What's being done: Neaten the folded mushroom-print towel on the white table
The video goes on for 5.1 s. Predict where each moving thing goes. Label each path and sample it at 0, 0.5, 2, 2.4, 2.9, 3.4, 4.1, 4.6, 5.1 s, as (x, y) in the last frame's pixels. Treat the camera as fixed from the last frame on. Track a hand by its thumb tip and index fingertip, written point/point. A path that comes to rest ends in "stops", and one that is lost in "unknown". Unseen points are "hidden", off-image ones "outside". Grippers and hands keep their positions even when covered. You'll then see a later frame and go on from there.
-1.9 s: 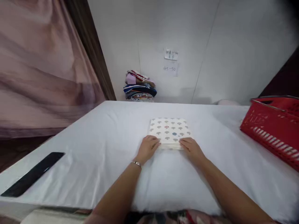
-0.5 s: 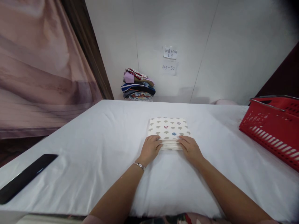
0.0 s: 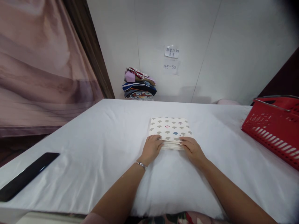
left hand: (162, 143)/(165, 143) (163, 145)/(164, 147) (160, 144)/(158, 149) (159, 144)/(159, 148) (159, 132)/(160, 130) (163, 134)/(160, 127) (165, 126)/(160, 121) (164, 126)/(160, 121) (158, 124)/(155, 120)
right hand: (184, 145)/(180, 144) (184, 146)/(180, 142) (196, 146)/(192, 140) (179, 145)/(180, 134) (176, 139)/(178, 131) (174, 132)/(177, 126) (173, 122)/(177, 118) (182, 119)/(183, 118) (191, 136)/(193, 130)

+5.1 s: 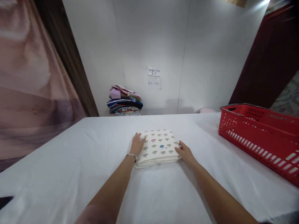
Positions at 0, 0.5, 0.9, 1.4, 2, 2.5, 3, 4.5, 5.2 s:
left hand: (145, 139)/(141, 135) (140, 149)/(136, 148) (140, 149)/(138, 147) (141, 149)/(138, 148) (141, 147)/(138, 151) (141, 146)/(137, 153) (140, 146)/(137, 153) (141, 146)/(139, 154) (140, 149)/(139, 155)
right hand: (177, 147)/(179, 141) (178, 146)/(180, 139) (179, 144)/(179, 145) (178, 147)/(179, 149) (176, 142)/(176, 144) (175, 141)/(176, 143) (175, 141)/(177, 144) (178, 143)/(179, 146) (178, 143)/(178, 141)

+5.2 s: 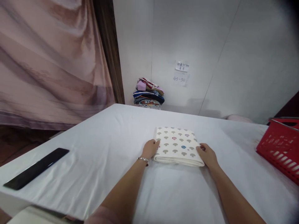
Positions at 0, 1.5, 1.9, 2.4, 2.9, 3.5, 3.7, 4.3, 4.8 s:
left hand: (159, 142)/(157, 147) (159, 142)/(157, 147) (160, 141)/(158, 147) (158, 150)/(154, 144) (158, 159)/(157, 153) (158, 157)/(158, 153) (157, 157)/(157, 153) (155, 157)/(156, 155) (155, 158)/(154, 156)
right hand: (199, 147)/(199, 145) (159, 133)/(160, 130) (164, 146)/(164, 140) (177, 161)/(172, 154) (195, 159)/(191, 153) (206, 166)/(200, 154) (204, 163)/(200, 154) (205, 162)/(202, 155) (201, 160)/(200, 156)

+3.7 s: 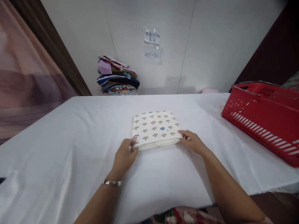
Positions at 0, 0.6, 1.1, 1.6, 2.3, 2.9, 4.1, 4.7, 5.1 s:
right hand: (182, 139)/(178, 132) (183, 137)/(180, 131) (180, 137)/(178, 133) (180, 135)/(179, 133) (180, 133)/(179, 132) (180, 133)/(179, 132) (180, 137)/(179, 133) stops

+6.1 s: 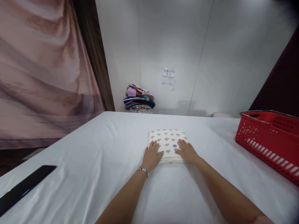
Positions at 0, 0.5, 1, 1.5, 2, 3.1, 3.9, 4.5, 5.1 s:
left hand: (162, 151)/(160, 144) (162, 139)/(159, 134) (158, 138)/(156, 134) (155, 134)/(152, 130) (150, 147)/(147, 146) (181, 161)/(180, 151) (180, 161)/(181, 152) (178, 160)/(181, 157) (157, 144)/(155, 140)
right hand: (176, 149)/(177, 142) (172, 135)/(174, 130) (175, 136)/(175, 133) (184, 147)/(186, 139) (169, 136)/(167, 130) (190, 136)/(188, 134) (191, 135)/(188, 133) (177, 142)/(179, 136) (172, 147)/(174, 141)

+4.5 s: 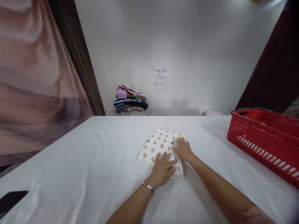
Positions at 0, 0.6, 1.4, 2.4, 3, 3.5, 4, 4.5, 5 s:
folded mushroom-print towel: (164, 149) (165, 149) (165, 151) (159, 150) (158, 149) stops
left hand: (175, 168)/(177, 163) (152, 151)/(150, 146) (142, 152)/(143, 148) (150, 159)/(144, 151) (140, 150)/(138, 145) (156, 161)/(157, 161) (152, 159)/(156, 158) (154, 162)/(158, 159) (155, 161)/(157, 162)
right hand: (173, 147)/(175, 140) (167, 152)/(169, 145) (182, 159)/(177, 151) (181, 152)/(178, 144) (182, 156)/(179, 152) (170, 158)/(166, 160) (172, 157)/(167, 156) (172, 159)/(165, 159) (170, 159)/(166, 161)

